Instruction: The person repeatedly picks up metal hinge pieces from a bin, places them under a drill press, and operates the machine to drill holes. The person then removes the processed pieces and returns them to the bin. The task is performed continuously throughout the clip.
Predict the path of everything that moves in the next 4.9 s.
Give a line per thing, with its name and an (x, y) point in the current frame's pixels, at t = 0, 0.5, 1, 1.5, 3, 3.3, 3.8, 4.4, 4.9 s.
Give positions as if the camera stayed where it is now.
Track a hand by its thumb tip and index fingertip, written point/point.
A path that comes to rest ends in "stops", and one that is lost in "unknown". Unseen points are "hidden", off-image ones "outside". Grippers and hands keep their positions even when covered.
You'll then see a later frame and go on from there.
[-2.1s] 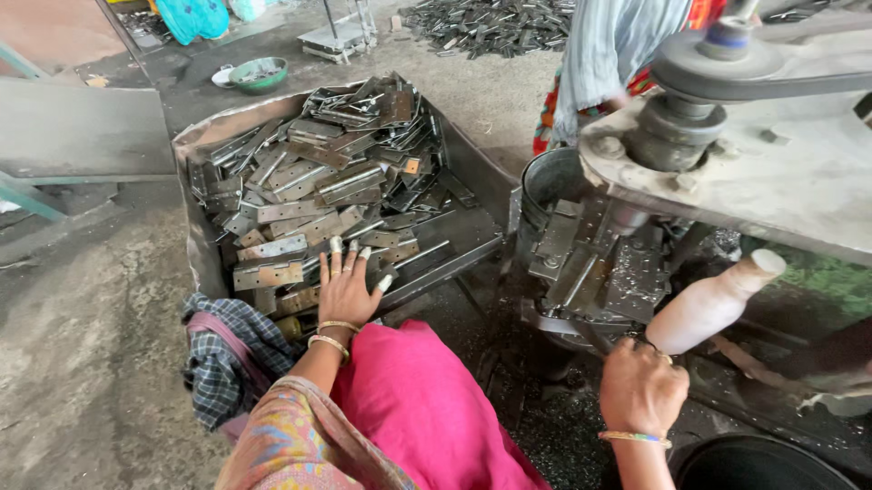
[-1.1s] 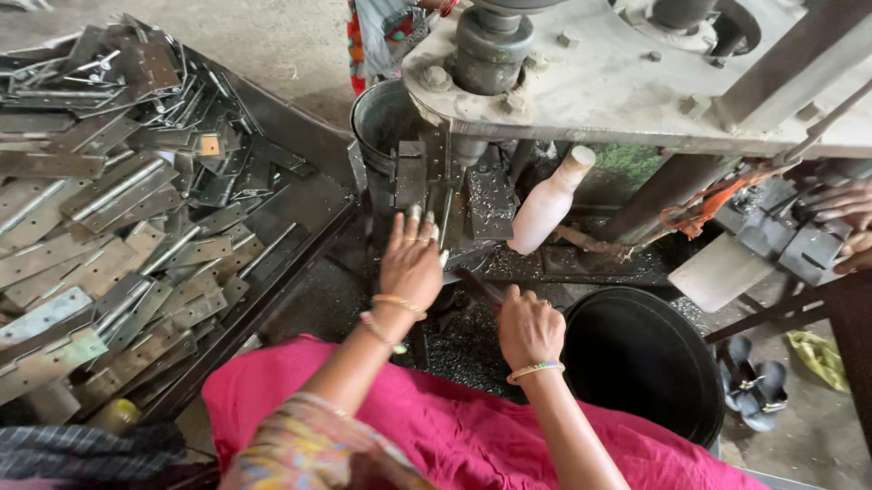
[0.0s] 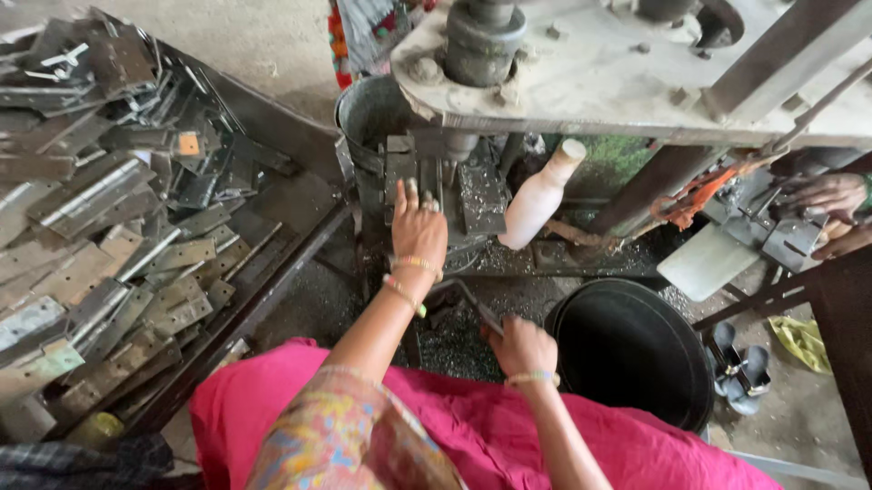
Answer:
bent metal feed lever: (470, 299) (472, 297) (471, 292) (468, 293) (469, 313) (473, 298) (476, 294) stops
steel hinge with brownish leaf: (436, 188) (427, 169) (437, 194) (445, 192) (436, 177) (425, 164) (435, 164) stops
left hand: (435, 216)/(428, 206) (427, 192)/(420, 182) (450, 225)/(426, 200) (451, 197)/(445, 193) (436, 204)/(431, 187) (432, 190)/(425, 177) (393, 211)/(391, 197) (307, 214)/(309, 207) (264, 179)/(260, 184)
right hand: (483, 332)/(506, 340) (488, 335)/(510, 343) (483, 311)/(502, 312) (485, 322)/(497, 310) (481, 344)/(497, 348) (487, 333)/(511, 339) (502, 324)/(521, 321) (511, 309)/(532, 313) (515, 316)/(530, 314)

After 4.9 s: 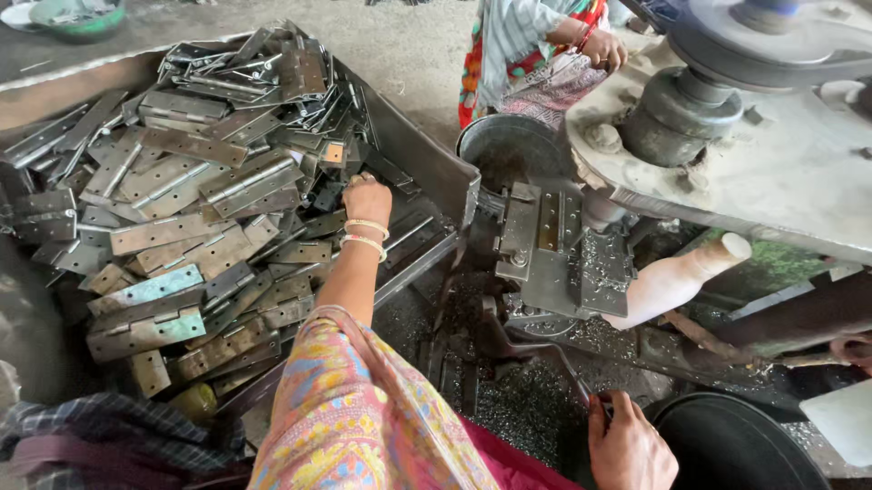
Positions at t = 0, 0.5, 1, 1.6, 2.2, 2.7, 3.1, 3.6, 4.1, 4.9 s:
bent metal feed lever: (561, 361) (558, 359) (553, 356) (550, 356) (544, 356) (546, 359) (543, 354) (545, 360) (537, 374) (543, 355)
steel hinge with rusty leaf: hidden (392, 216) (389, 228) (393, 216) (371, 224) (524, 268) (533, 255) (538, 238) (542, 224) (536, 233)
left hand: (377, 189)/(372, 193) (377, 218)/(376, 219) (402, 238)/(385, 215) (386, 228)/(373, 211) (385, 223)/(378, 213) (525, 302)/(537, 278) (541, 295)/(525, 263) (545, 278)/(529, 247) (536, 261)/(536, 240) (545, 280)/(528, 247)
right hand: (595, 399)/(612, 402) (575, 396)/(597, 401) (572, 397)/(591, 397) (571, 397)/(592, 399) (563, 394)/(583, 399) (560, 393)/(580, 395) (555, 398)/(574, 397) (554, 407)/(581, 432) (543, 413)/(559, 429) (551, 394)/(576, 403)

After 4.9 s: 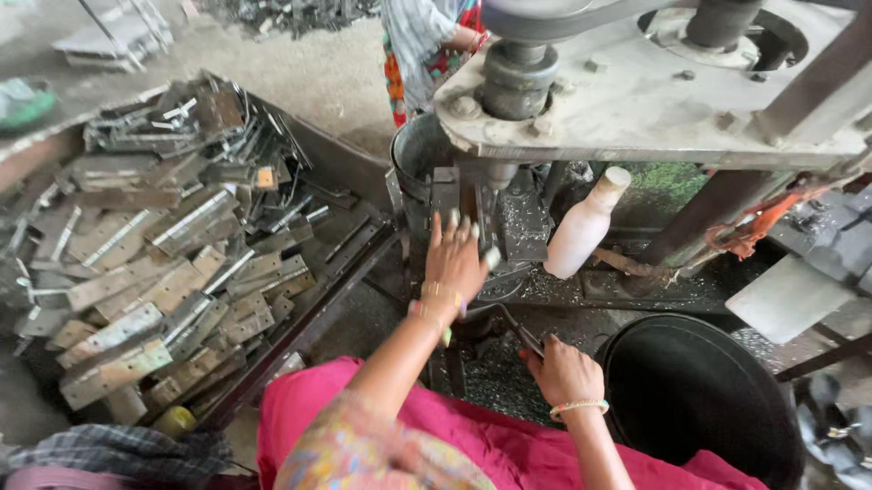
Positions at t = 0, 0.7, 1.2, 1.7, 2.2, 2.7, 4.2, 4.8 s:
bent metal feed lever: (511, 320) (511, 324) (512, 336) (510, 335) (509, 337) (512, 332) (506, 324) (512, 337)
steel hinge with rusty leaf: (476, 211) (475, 230) (481, 234) (479, 234) (479, 222) (481, 200) (475, 195) hidden
dark steel hinge: hidden hidden hidden hidden hidden hidden (467, 248) (480, 229)
left hand: (493, 251)/(473, 225) (480, 261)/(471, 246) (494, 263)/(474, 232) (483, 261)/(468, 235) (484, 253)/(470, 233) (473, 228)/(471, 211) (468, 271)/(457, 267) (484, 262)/(474, 243)
right hand: (525, 353)/(550, 355) (521, 359)/(544, 358) (520, 370)/(543, 382) (517, 373)/(531, 380) (513, 369)/(536, 386) (523, 370)/(548, 382) (520, 355)/(541, 363) (523, 368)/(534, 380)

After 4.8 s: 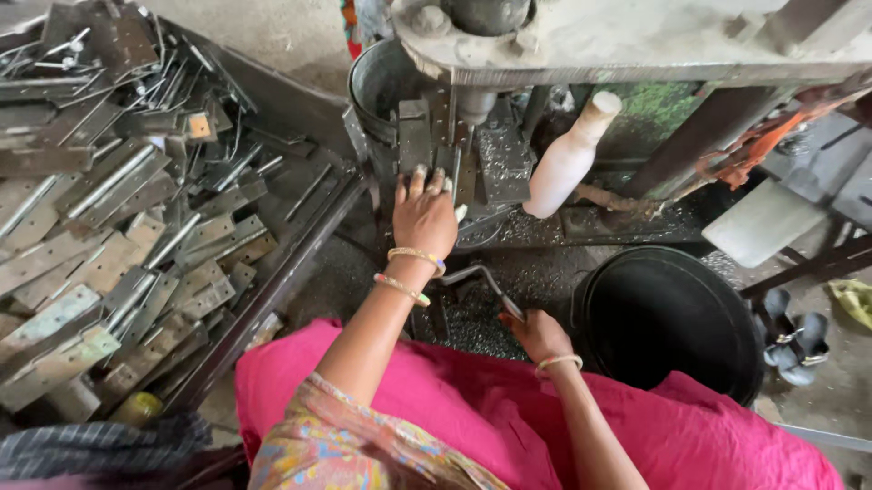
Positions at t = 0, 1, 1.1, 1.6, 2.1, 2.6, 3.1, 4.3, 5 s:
bent metal feed lever: (492, 282) (496, 283) (496, 280) (494, 276) (486, 261) (493, 263) (494, 263) (501, 277) (504, 271)
dark steel hinge: (454, 173) (454, 144) (454, 141) (448, 126) (473, 153) (457, 175) (454, 159) (445, 132) (453, 134)
left hand: (460, 207)/(448, 188) (460, 180)/(455, 162) (455, 168)/(451, 155) (448, 161)/(447, 139) (470, 189)/(477, 171) (472, 212)/(449, 183) (468, 193)/(448, 167) (453, 161)/(452, 142) (342, 197)/(318, 188)
right hand: (504, 311)/(516, 320) (501, 319)/(524, 328) (504, 317)/(526, 325) (506, 311)/(528, 312) (506, 280)/(523, 268) (504, 289)/(525, 289) (514, 294)/(538, 311) (510, 317)/(530, 320) (518, 305)/(537, 307)

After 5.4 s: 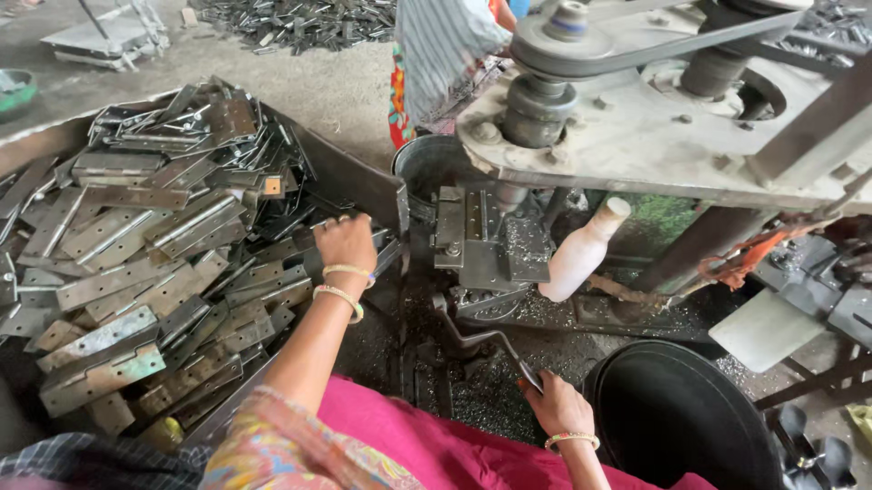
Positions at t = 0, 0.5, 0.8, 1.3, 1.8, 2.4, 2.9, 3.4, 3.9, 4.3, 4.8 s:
dark steel hinge: (362, 234) (475, 263) (479, 248) (482, 245) (478, 245) (483, 229) (480, 225) (480, 213) (479, 229) (487, 223) (480, 256)
left hand: (360, 238)/(364, 226) (495, 288)/(471, 261) (492, 270)/(470, 246) (493, 282)/(476, 254) (484, 277)/(471, 251) (482, 256)/(478, 235) (472, 246)/(473, 233) (472, 237)/(472, 219) (489, 257)/(473, 233) (487, 247)/(497, 233) (487, 284)/(474, 265)
right hand: (521, 383)/(536, 386) (515, 385)/(530, 388) (525, 369)/(544, 371) (519, 377)/(540, 387) (519, 380)/(543, 390) (512, 394)/(531, 401) (517, 373)/(543, 382) (517, 377)/(538, 387) (526, 353)/(550, 350) (532, 330)/(548, 336) (532, 341)/(547, 348)

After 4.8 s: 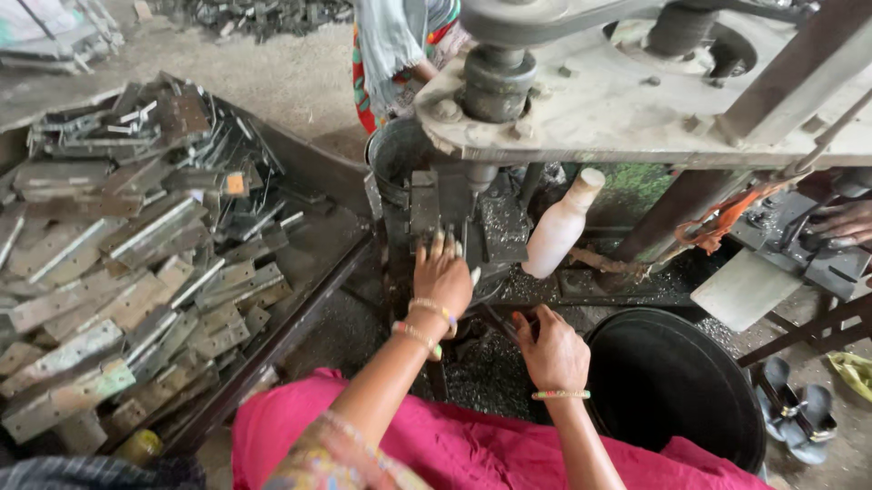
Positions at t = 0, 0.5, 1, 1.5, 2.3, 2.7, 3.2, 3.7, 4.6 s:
bent metal feed lever: (493, 317) (497, 320) (495, 321) (495, 336) (495, 338) (495, 339) (496, 338) (504, 333) (496, 301)
dark steel hinge: (462, 238) (460, 228) (460, 225) (461, 234) (460, 221) (462, 209) (457, 195) (447, 193) (460, 199)
left hand: (471, 266)/(457, 248) (474, 260)/(451, 234) (469, 253)/(448, 233) (458, 271)/(450, 255) (472, 254)/(453, 229) (466, 234)/(458, 212) (458, 221)/(451, 207) (465, 218)/(462, 208) (312, 212)/(308, 193)
right hand: (518, 320)/(534, 326) (520, 332)/(534, 323) (511, 347)/(526, 348) (503, 372)/(526, 382) (503, 379)/(522, 386) (506, 373)/(527, 378) (505, 376)/(529, 385) (514, 372)/(529, 375) (529, 292)/(557, 297)

